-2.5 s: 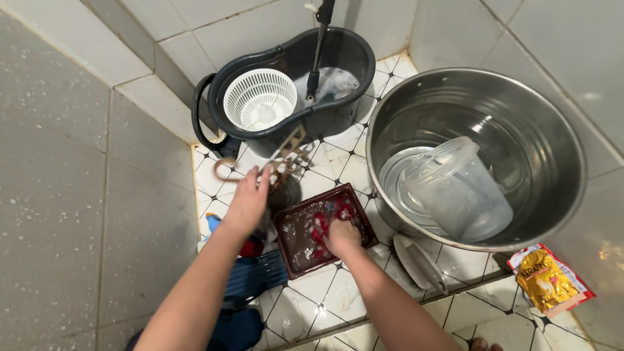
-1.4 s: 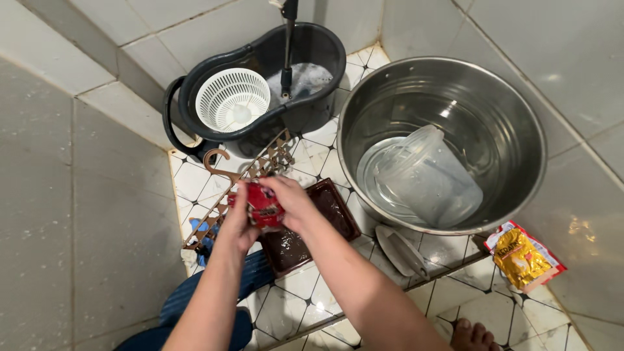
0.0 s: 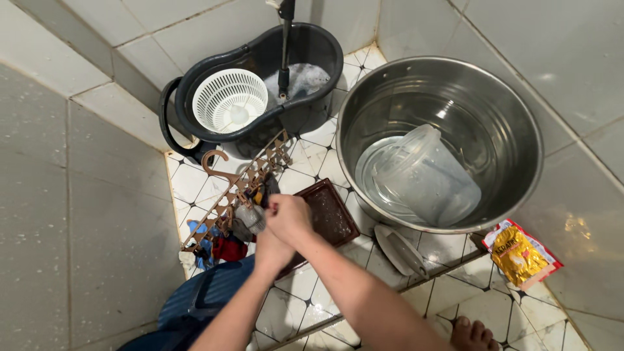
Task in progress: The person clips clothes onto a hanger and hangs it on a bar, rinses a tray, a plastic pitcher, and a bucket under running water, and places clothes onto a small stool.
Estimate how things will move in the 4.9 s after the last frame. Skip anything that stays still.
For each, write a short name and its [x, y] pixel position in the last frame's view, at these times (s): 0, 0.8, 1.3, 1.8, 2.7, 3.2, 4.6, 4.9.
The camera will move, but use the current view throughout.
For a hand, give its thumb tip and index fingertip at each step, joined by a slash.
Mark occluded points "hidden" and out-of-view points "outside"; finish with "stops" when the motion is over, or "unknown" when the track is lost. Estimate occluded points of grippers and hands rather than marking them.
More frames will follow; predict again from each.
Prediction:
brown clip hanger with clothes: [237, 193] [237, 193] [241, 192] [240, 201] [241, 199] [236, 200] [245, 200] [249, 198]
red patterned cloth: [272, 211] [262, 191] [282, 190] [283, 193] [280, 195] [275, 195] [284, 182] [300, 210]
left hand: [298, 231]/[292, 227] [238, 170]/[240, 160] [269, 176]/[267, 174] [276, 191]/[256, 190] [274, 207]/[266, 201] [272, 192]/[268, 192] [292, 187]/[278, 176] [307, 227]/[300, 213]
right hand: [267, 213]/[270, 212] [285, 204]/[284, 186] [291, 177]/[291, 171] [288, 166]/[295, 152] [291, 163]/[291, 166] [286, 166]/[285, 169] [294, 166]/[297, 164] [284, 180]/[286, 179]

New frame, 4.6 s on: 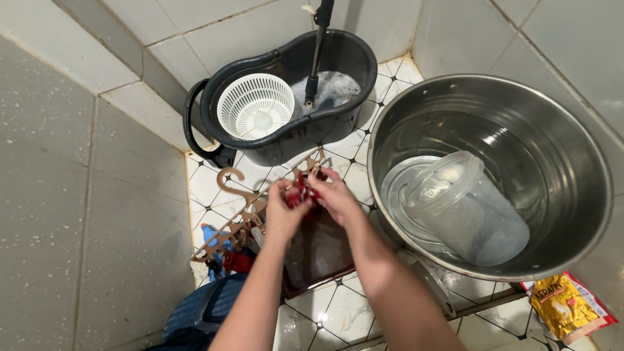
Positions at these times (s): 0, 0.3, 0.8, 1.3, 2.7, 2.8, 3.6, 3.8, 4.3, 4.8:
brown clip hanger with clothes: [258, 207] [263, 205] [261, 202] [261, 205] [245, 210] [245, 212] [243, 214] [247, 211] [236, 207] [135, 119]
red patterned cloth: [300, 192] [315, 223] [298, 210] [288, 210] [297, 196] [297, 196] [301, 196] [298, 196] [291, 183] hidden
left hand: [309, 199]/[295, 185] [320, 242]/[314, 226] [291, 211]/[285, 204] [267, 205]/[263, 200] [275, 207]/[272, 203] [276, 207]/[273, 203] [271, 198]/[267, 196] [252, 212]/[247, 214] [229, 211]/[221, 215] [118, 104]/[111, 127]
right hand: [313, 175]/[316, 173] [301, 190]/[303, 189] [293, 186]/[298, 177] [300, 197]/[305, 188] [284, 184]/[284, 181] [287, 184]/[287, 182] [283, 191]/[284, 188] [281, 188]/[279, 189] [284, 189]/[289, 180] [207, 145]/[222, 128]

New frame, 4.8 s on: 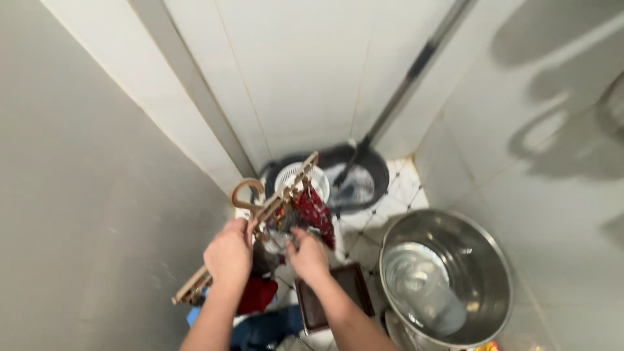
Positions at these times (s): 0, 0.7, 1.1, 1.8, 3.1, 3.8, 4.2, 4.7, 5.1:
brown clip hanger with clothes: [253, 224] [203, 128] outside hidden hidden hidden hidden hidden hidden
left hand: [254, 222]/[243, 230] [176, 81]/[164, 107] outside outside unknown
right hand: [286, 240]/[293, 226] [240, 182]/[252, 176] outside unknown

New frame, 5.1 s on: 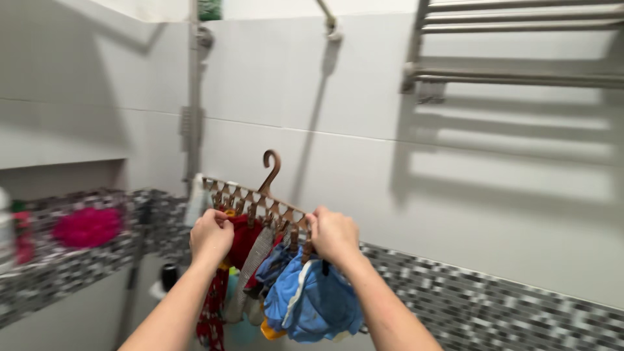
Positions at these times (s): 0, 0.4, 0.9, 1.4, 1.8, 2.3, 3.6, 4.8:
brown clip hanger with clothes: [261, 224] [350, 177] [389, 145] [374, 146] [375, 158] [375, 158] hidden hidden
red patterned cloth: [214, 310] [289, 265] [371, 259] [305, 230] [310, 276] stops
left hand: [228, 226]/[225, 223] [300, 199]/[295, 193] [345, 181]/[340, 177] [322, 195]/[315, 185] [279, 258]/[270, 238] outside outside outside
right hand: [307, 218]/[316, 222] [399, 168]/[407, 173] [425, 118]/[441, 125] [408, 141]/[411, 131] [309, 253]/[294, 221] outside outside outside

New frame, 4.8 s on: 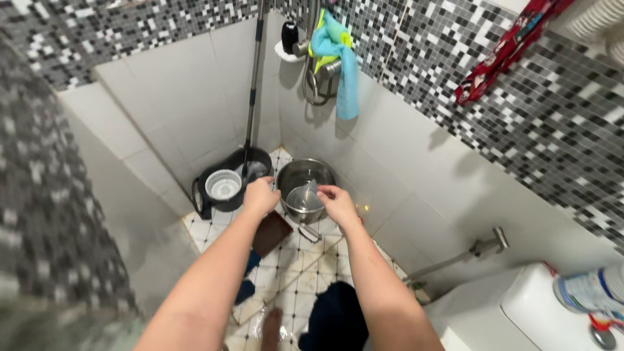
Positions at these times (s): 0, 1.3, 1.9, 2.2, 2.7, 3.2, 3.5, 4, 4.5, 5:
clear plastic pitcher: [306, 198] [306, 198] [306, 198] [306, 198] [306, 198] [299, 205] [304, 212] [299, 206] [292, 204] [293, 188]
left hand: [278, 193]/[271, 179] [259, 156]/[253, 144] [273, 159]/[270, 148] [275, 152]/[272, 142] [280, 183]/[278, 176] [293, 201]/[291, 196] [302, 197]/[301, 194] [285, 193]/[282, 190] [292, 170]/[290, 166] [307, 152]/[308, 150]
right hand: [319, 194]/[319, 188] [291, 128]/[309, 117] [300, 115]/[317, 104] [301, 115]/[313, 103] [296, 198]/[298, 199] [292, 208]/[307, 209] [295, 222]/[297, 223] [311, 220]/[310, 221] [317, 208]/[311, 211] [316, 187]/[312, 191]

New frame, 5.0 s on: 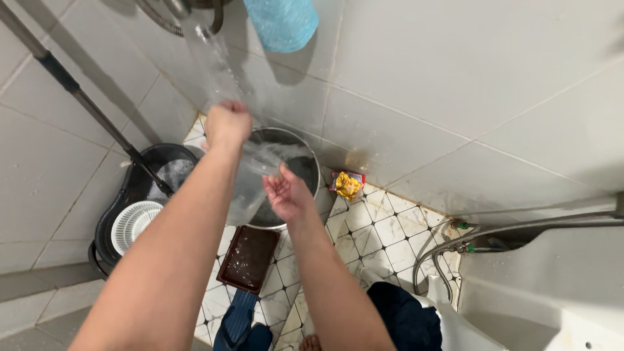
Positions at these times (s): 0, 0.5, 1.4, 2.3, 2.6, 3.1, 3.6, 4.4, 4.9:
clear plastic pitcher: [249, 183] [261, 170] [265, 213] [266, 210] [277, 219] [385, 175] [394, 135] [240, 178] [255, 201]
white scrub brush with gray handle: hidden [300, 236] [300, 236] [303, 242] [289, 254] [327, 174] [332, 168] [196, 213] [190, 257]
left hand: [241, 115]/[241, 109] [248, 90]/[252, 82] [242, 243]/[224, 250] [306, 256]/[305, 240] [299, 242]/[297, 232] [320, 190]/[319, 174] [328, 187]/[325, 165] [218, 225]/[207, 212] [215, 272]/[209, 260]
right hand: [283, 163]/[281, 173] [269, 172]/[280, 171] [279, 217]/[283, 204] [290, 206]/[293, 206] [302, 217]/[310, 216] [352, 172]/[373, 173] [349, 163]/[366, 151] [267, 180]/[278, 178] [267, 211]/[274, 203]

